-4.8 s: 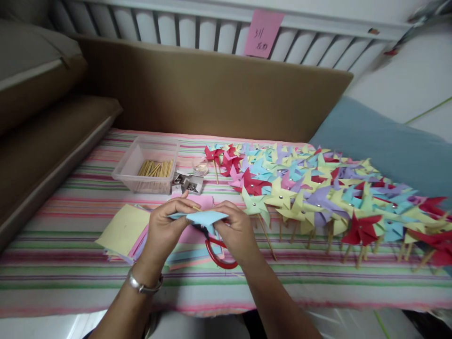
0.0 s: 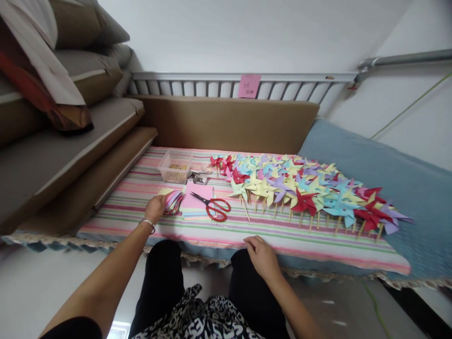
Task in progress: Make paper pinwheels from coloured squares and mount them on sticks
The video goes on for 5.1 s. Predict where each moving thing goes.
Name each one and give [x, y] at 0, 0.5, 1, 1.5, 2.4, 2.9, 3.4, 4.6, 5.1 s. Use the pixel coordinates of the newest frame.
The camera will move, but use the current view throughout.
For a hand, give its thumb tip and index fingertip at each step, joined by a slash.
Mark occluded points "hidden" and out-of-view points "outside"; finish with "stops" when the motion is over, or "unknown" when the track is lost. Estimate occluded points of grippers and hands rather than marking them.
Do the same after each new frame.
pale yellow paper square: [165, 193] [159, 188] [203, 189] [209, 184] [184, 172] [187, 176] [187, 176] [191, 179] [193, 180]
red-handled scissors: [211, 205] [211, 205] [211, 205] [211, 205] [210, 200] [217, 197] [215, 207] [213, 205] [213, 203]
left hand: [165, 198]/[167, 200] [155, 192]/[160, 193] [195, 184]/[196, 187] [207, 186]/[209, 185] [187, 176]/[183, 173] [190, 178]/[189, 175] [191, 179]/[190, 175] [193, 181]/[194, 177] [195, 182]/[196, 180]
right hand: [249, 241]/[243, 242] [249, 241]/[244, 241] [224, 193]/[221, 194] [215, 186]/[215, 187] [220, 209]/[213, 198] [214, 206]/[212, 200] [208, 212]/[210, 214] [208, 209]/[208, 212] [207, 208]/[208, 210]

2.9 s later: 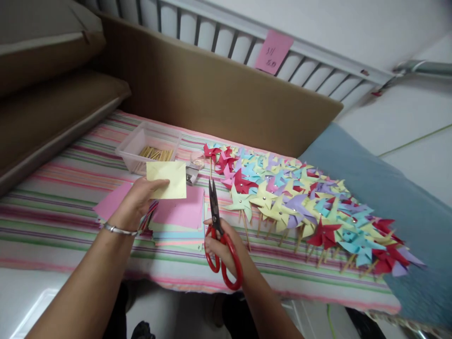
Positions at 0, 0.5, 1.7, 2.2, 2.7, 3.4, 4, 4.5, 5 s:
pale yellow paper square: [167, 180] [168, 181] [175, 186] [178, 189] [180, 190] [180, 194] [180, 197] [186, 200] [198, 227]
red-handled scissors: [218, 233] [210, 246] [207, 242] [209, 240] [208, 240] [207, 239] [231, 227] [237, 222] [224, 218]
left hand: [172, 181]/[171, 174] [174, 184]/[173, 174] [177, 188]/[180, 179] [180, 191]/[182, 183] [182, 191]/[184, 184] unknown
right hand: [207, 238]/[205, 225] [197, 247]/[198, 246] [196, 242]/[196, 243] [196, 240]/[195, 240] [194, 239]/[193, 241] [194, 239]/[193, 242] [218, 230]/[216, 215] [217, 219]/[218, 206] [209, 225]/[208, 208]

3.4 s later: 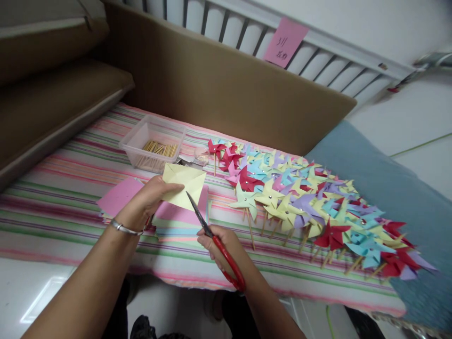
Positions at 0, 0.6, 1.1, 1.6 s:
pale yellow paper square: [184, 190] [184, 193] [190, 196] [202, 224]
red-handled scissors: [213, 237] [236, 225] [238, 219] [226, 215]
right hand: [198, 236]/[197, 239] [223, 228]/[221, 212] [223, 217]/[224, 204] [214, 222]/[213, 205]

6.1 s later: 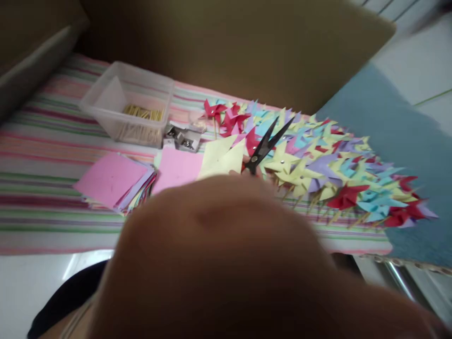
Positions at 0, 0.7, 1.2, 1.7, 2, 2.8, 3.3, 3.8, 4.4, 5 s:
pale yellow paper square: [222, 159] [216, 159] [204, 162] [150, 136] [154, 135] [159, 137] [159, 138] [160, 139] [176, 167] [215, 171]
red-handled scissors: [254, 172] [247, 171] [240, 173] [210, 207] [205, 209] [204, 208] [204, 208] [204, 208] [240, 181] [253, 173]
left hand: [223, 203]/[209, 194] [177, 140]/[184, 146] [208, 164]/[205, 157] [153, 138]/[151, 131] [156, 138]/[155, 131] [162, 139]/[162, 132] [162, 139]/[162, 133] [162, 140]/[162, 136] [179, 168]/[178, 166] [219, 171]/[219, 167]

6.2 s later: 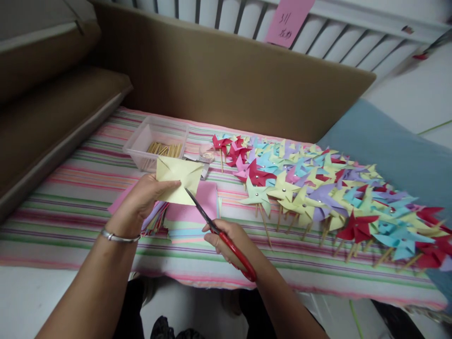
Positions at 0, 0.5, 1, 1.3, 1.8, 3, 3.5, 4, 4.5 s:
pale yellow paper square: [179, 180] [181, 181] [180, 181] [175, 178] [207, 221] [192, 185] [181, 181] [183, 183] [184, 183]
red-handled scissors: [218, 232] [218, 232] [217, 233] [218, 237] [240, 210] [234, 217] [224, 232] stops
left hand: [183, 183]/[182, 175] [184, 185]/[184, 177] [183, 185]/[183, 177] [178, 182]/[179, 172] [210, 222]/[212, 219] [200, 189]/[196, 181] [187, 185]/[187, 176] [188, 187]/[189, 174] [189, 187]/[191, 174]
right hand: [204, 236]/[203, 234] [203, 236]/[204, 235] [201, 237]/[203, 237] [212, 243]/[205, 238] [225, 217]/[224, 195] [221, 221]/[218, 204] [210, 238]/[208, 233] stops

